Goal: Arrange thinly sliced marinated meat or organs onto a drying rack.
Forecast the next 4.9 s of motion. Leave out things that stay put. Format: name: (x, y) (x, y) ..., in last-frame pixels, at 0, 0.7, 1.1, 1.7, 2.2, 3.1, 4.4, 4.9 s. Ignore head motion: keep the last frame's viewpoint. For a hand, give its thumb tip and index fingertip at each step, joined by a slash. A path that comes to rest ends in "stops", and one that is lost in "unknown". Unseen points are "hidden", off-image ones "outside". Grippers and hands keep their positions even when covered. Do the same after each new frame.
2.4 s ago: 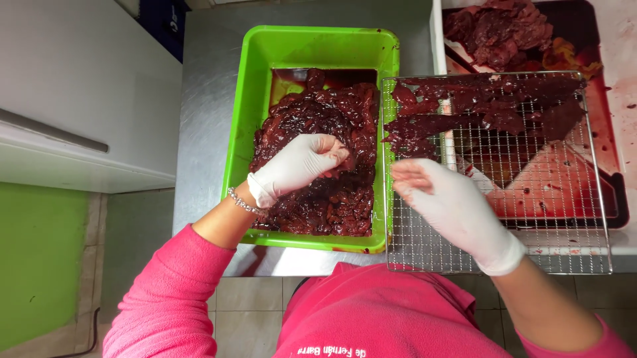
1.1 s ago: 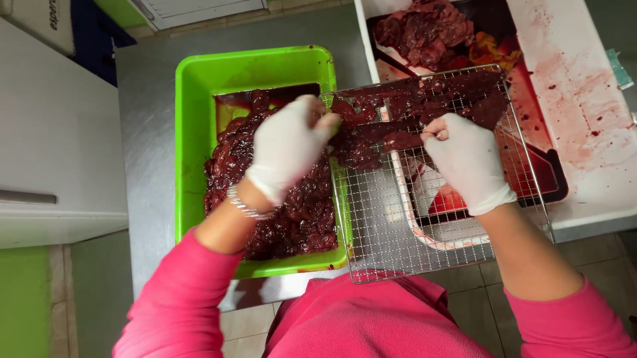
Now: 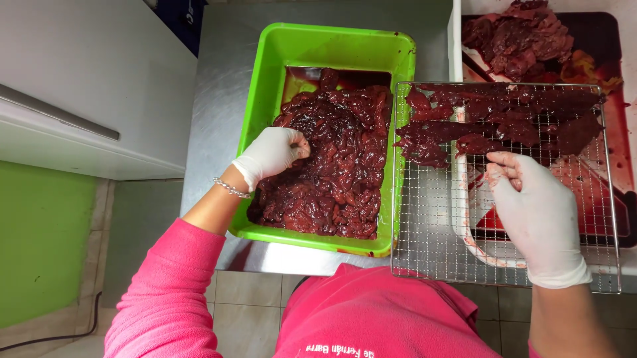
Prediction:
broad ragged dark meat slice: hidden hidden hidden hidden hidden (423, 197) (427, 176) (427, 176)
left hand: (305, 154)/(306, 154) (296, 161)/(303, 154) (313, 165)/(321, 156) (324, 163)/(333, 154) (335, 164)/(341, 155) (417, 193)/(425, 198) (334, 138)/(322, 130) (312, 227)/(324, 204)
right hand: (490, 171)/(495, 155) (466, 182)/(467, 165) (457, 185)/(457, 171) (450, 189)/(449, 173) (448, 193)/(447, 176) (429, 201)/(429, 178) (485, 176)/(488, 166) (477, 185)/(472, 174)

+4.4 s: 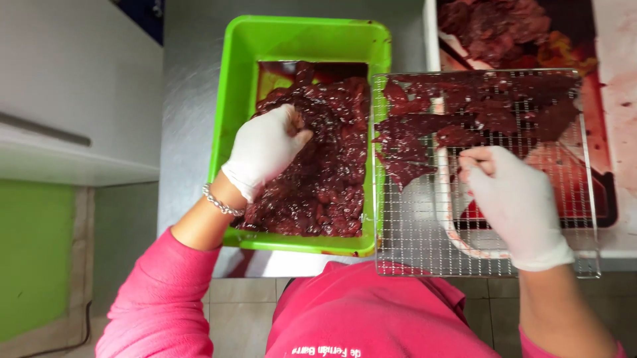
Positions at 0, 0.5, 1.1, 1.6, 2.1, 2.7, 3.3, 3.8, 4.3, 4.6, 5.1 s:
long dark maroon meat slice: hidden hidden hidden (306, 203) (304, 175) (420, 189) (462, 162) (463, 157) (471, 160) stops
left hand: (310, 136)/(297, 128) (295, 228)/(306, 204) (296, 216)/(310, 197) (296, 209)/(300, 199) (306, 163)/(297, 157) (421, 190)/(421, 184) (455, 163)/(443, 154) (436, 139)/(425, 139) (290, 142)/(296, 138) (284, 161)/(290, 138) (306, 143)/(315, 133)
right hand: (464, 168)/(467, 157) (457, 178)/(452, 166) (443, 189)/(442, 184) (439, 195)/(435, 187) (413, 195)/(410, 181) (422, 196)/(414, 184) (474, 161)/(479, 155) (487, 155)/(502, 147) (534, 160)/(530, 153) (502, 168)/(499, 159) (496, 172)/(491, 164)

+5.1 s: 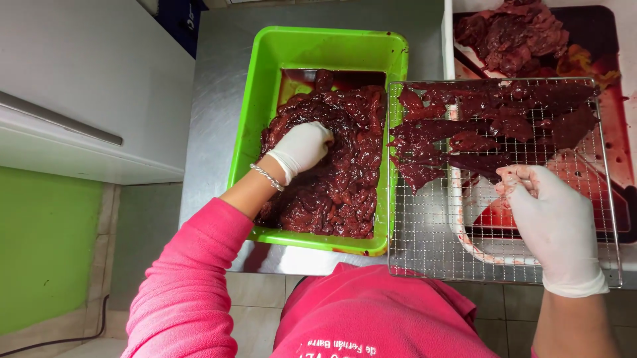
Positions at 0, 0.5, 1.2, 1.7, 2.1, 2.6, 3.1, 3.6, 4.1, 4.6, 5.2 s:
small red meat scrap: hidden (354, 144) (457, 179) (518, 137) (523, 146) stops
narrow dark meat slice: hidden hidden hidden hidden hidden hidden hidden (345, 173) (439, 188) (444, 212) (437, 206)
left hand: (323, 147)/(332, 138) (352, 121)/(380, 140) (430, 173)/(447, 180) (338, 141)/(355, 144) (295, 155)/(293, 144) (314, 170)/(324, 158) (319, 162)/(322, 158) (365, 156)/(361, 167) (428, 192)/(428, 189) (425, 211)/(417, 211) (431, 215)/(434, 189)
right hand: (510, 179)/(505, 171) (450, 184)/(450, 164) (467, 187)/(470, 174) (518, 151)/(519, 135) (563, 154)/(577, 145) (524, 172)/(527, 162) (498, 188)/(500, 170) (416, 196)/(421, 162) (439, 196)/(435, 186) (456, 218)/(454, 208) (437, 216)/(433, 208)

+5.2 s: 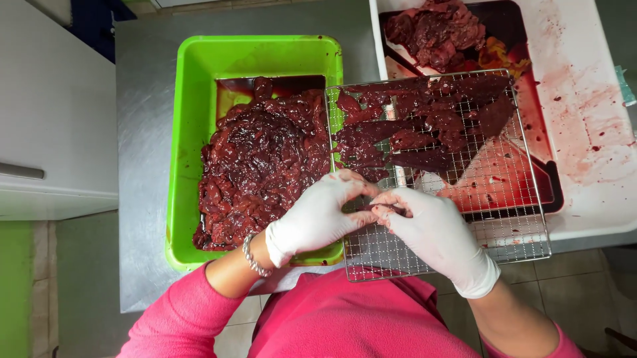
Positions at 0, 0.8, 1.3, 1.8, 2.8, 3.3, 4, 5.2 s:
narrow dark meat slice: (376, 206) (421, 176) stops
long split dark meat strip: hidden hidden hidden hidden (251, 160) (311, 185) (402, 188) (402, 205)
left hand: (373, 215)/(373, 188) (377, 174)/(360, 158) (239, 184)/(236, 168) (248, 173)/(259, 169) (248, 149)/(253, 147) (311, 158)/(318, 157) (392, 193)/(404, 175) (375, 211)/(372, 206)
right hand: (380, 213)/(377, 206) (444, 173)/(465, 159) (477, 164)/(487, 162) (462, 173)/(468, 166) (425, 188)/(429, 179) (358, 201)/(358, 166) (420, 193)/(409, 179) (426, 210)/(424, 199)

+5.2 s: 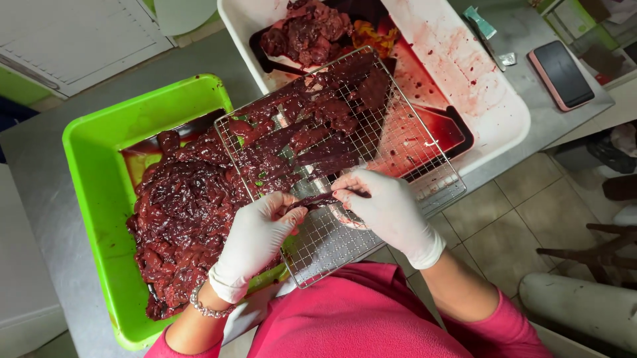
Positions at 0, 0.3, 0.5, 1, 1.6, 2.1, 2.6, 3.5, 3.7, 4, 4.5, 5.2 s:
long split dark meat strip: (318, 200) (313, 208) (312, 217) (300, 199) stops
thin red meat strip: hidden hidden hidden hidden hidden hidden hidden hidden (176, 254) (179, 236) (285, 188) (296, 213)
left hand: (302, 214)/(301, 209) (296, 222)/(295, 216) (296, 227)/(291, 222) (279, 212)/(268, 211) (201, 258)/(198, 253) (180, 254)/(195, 241) (163, 239)/(166, 232) (169, 259)/(173, 251) (174, 261)/(171, 252) (178, 237)/(172, 228) (276, 191)/(270, 181) (286, 221)/(285, 216)
right hand: (341, 195)/(338, 186) (337, 204)/(331, 198) (339, 211)/(334, 205) (327, 188)/(323, 181) (361, 160)/(364, 148) (345, 172)/(346, 159) (338, 178)/(335, 165) (334, 182)/(333, 169) (333, 182)/(332, 169) (319, 189)/(314, 180) (289, 190)/(285, 176) (304, 221)/(305, 209)

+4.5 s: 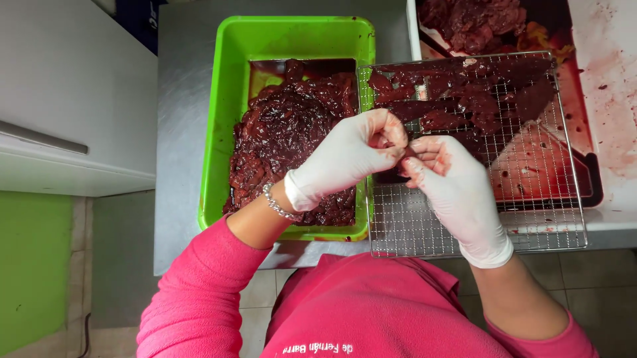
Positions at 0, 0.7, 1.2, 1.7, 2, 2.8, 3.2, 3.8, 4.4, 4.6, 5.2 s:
thin red meat strip: (406, 159) (397, 188) (428, 188) (443, 185) (450, 175) (460, 99) (423, 104) (439, 80) (421, 79) (426, 74) hidden
left hand: (399, 158)/(399, 147) (386, 191)/(387, 185) (372, 192)/(374, 188) (370, 87)/(353, 69) (371, 96)/(374, 75) (365, 87)/(368, 63) (402, 110)/(399, 92) (430, 84)/(435, 73) (411, 91)/(402, 80) (413, 94)/(412, 90) (408, 73)/(410, 65)
right hand: (408, 163)/(407, 148) (400, 198)/(405, 188) (438, 196)/(439, 184) (456, 194)/(454, 177) (471, 181)/(467, 163) (462, 92)/(458, 78) (427, 112)/(422, 96) (446, 82)/(439, 85) (428, 83)/(443, 75) (435, 77)/(443, 68) (437, 99)/(427, 89)

